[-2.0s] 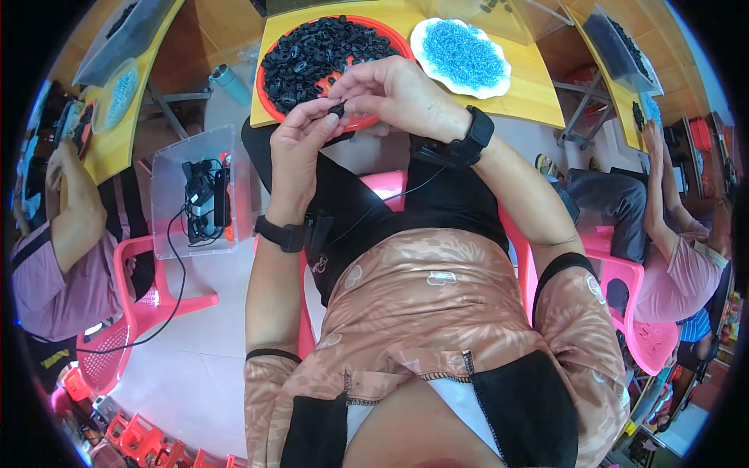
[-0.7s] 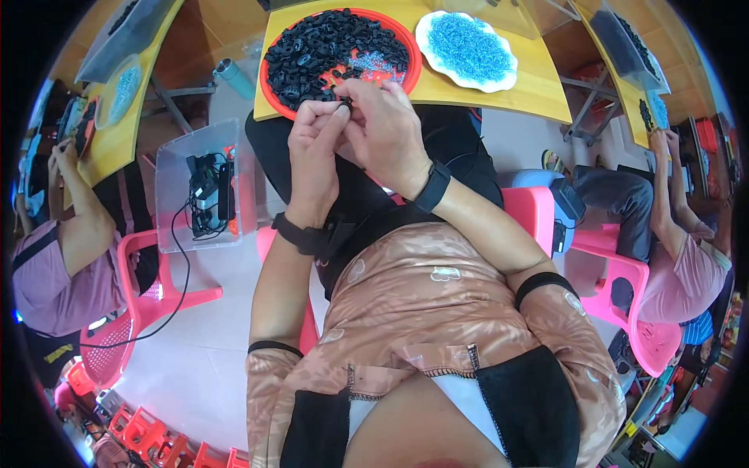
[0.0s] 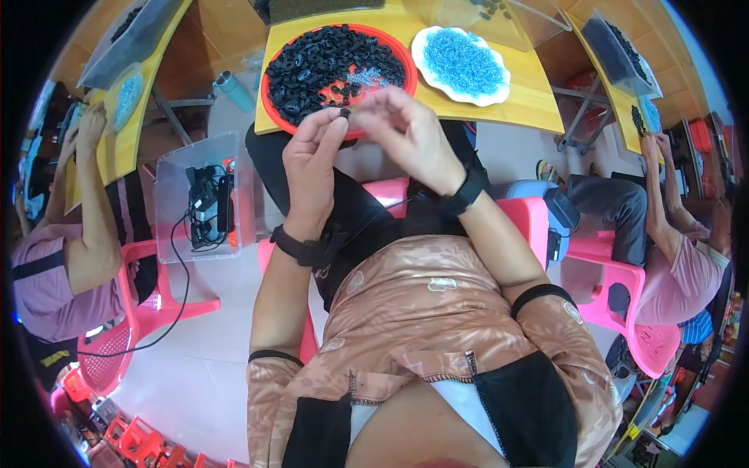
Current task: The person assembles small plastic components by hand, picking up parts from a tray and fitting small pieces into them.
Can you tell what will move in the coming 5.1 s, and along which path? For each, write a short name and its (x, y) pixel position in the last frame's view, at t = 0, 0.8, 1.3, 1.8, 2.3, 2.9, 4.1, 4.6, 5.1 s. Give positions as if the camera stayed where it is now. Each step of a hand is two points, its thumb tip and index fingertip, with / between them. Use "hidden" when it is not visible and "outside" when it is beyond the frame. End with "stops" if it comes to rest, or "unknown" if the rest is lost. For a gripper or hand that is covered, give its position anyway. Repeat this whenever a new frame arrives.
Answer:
small black plastic clip: (344, 113) (358, 132) hidden hidden hidden hidden hidden hidden hidden
small black plastic clip: hidden hidden hidden hidden hidden (314, 118) (333, 117) stops
left hand: (340, 124)/(342, 113) (356, 136)/(357, 120) (299, 118)/(311, 109) (296, 121)/(297, 112) (291, 120)/(291, 113) (306, 117)/(314, 107) (331, 123)/(330, 112) (324, 120)/(326, 112) (326, 119)/(328, 117)
right hand: (357, 125)/(359, 98) (361, 117)/(386, 156) outside (376, 92)/(380, 85) (333, 107)/(334, 95) (366, 78)/(365, 74) (357, 108)/(359, 103) (358, 124)/(352, 109) (355, 123)/(348, 97)

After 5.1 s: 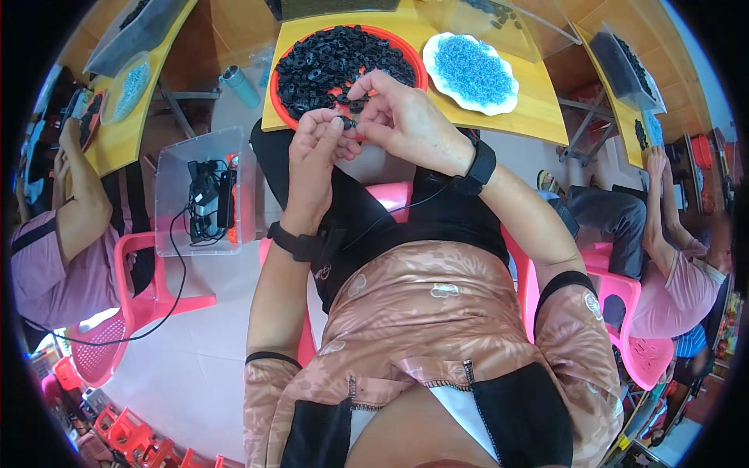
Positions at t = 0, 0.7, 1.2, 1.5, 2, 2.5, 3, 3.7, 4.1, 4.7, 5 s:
small black plastic clip: (345, 123) (313, 114) (309, 115) (317, 113) (337, 121) (344, 125) (345, 120) (351, 125) (354, 127) (360, 132) (360, 130)
small black plastic insert: hidden hidden hidden (330, 98) (342, 122) (347, 125) (349, 119) hidden hidden hidden hidden
left hand: (336, 119)/(337, 117) (299, 117)/(309, 108) (292, 118)/(301, 110) (302, 116)/(309, 107) (327, 119)/(332, 114) (337, 124)/(337, 118) (333, 122)/(331, 120) (345, 130)/(354, 125) (337, 128)/(347, 122) (354, 134)/(366, 128) (349, 130)/(361, 125)
right hand: (365, 125)/(359, 99) (351, 90)/(358, 89) (331, 95)/(332, 87) (341, 98)/(334, 93) (354, 124)/(347, 105) (357, 126)/(371, 109) (357, 126)/(354, 108) (354, 139)/(353, 110) (342, 144)/(337, 113) (363, 112)/(367, 157) (359, 112)/(382, 151)

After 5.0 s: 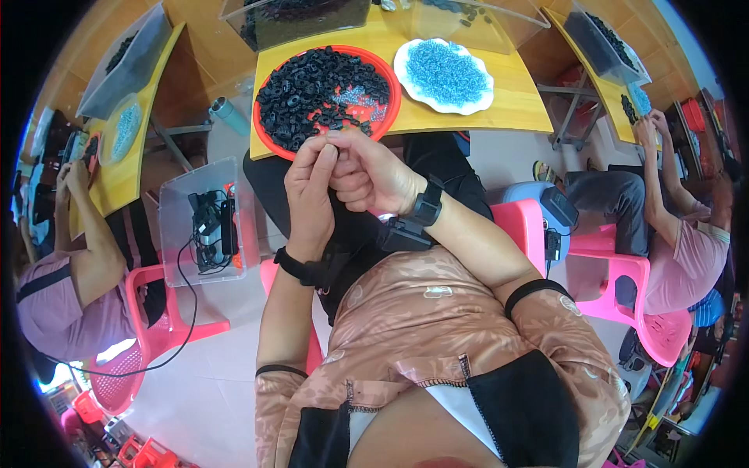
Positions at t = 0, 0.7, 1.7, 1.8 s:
left hand: (329, 150)/(340, 143) (330, 147)/(340, 134) (305, 142)/(314, 140) (307, 141)/(316, 139)
right hand: (335, 131)/(363, 165) (341, 128)/(368, 160) (341, 134)/(338, 118) (342, 134)/(340, 119)

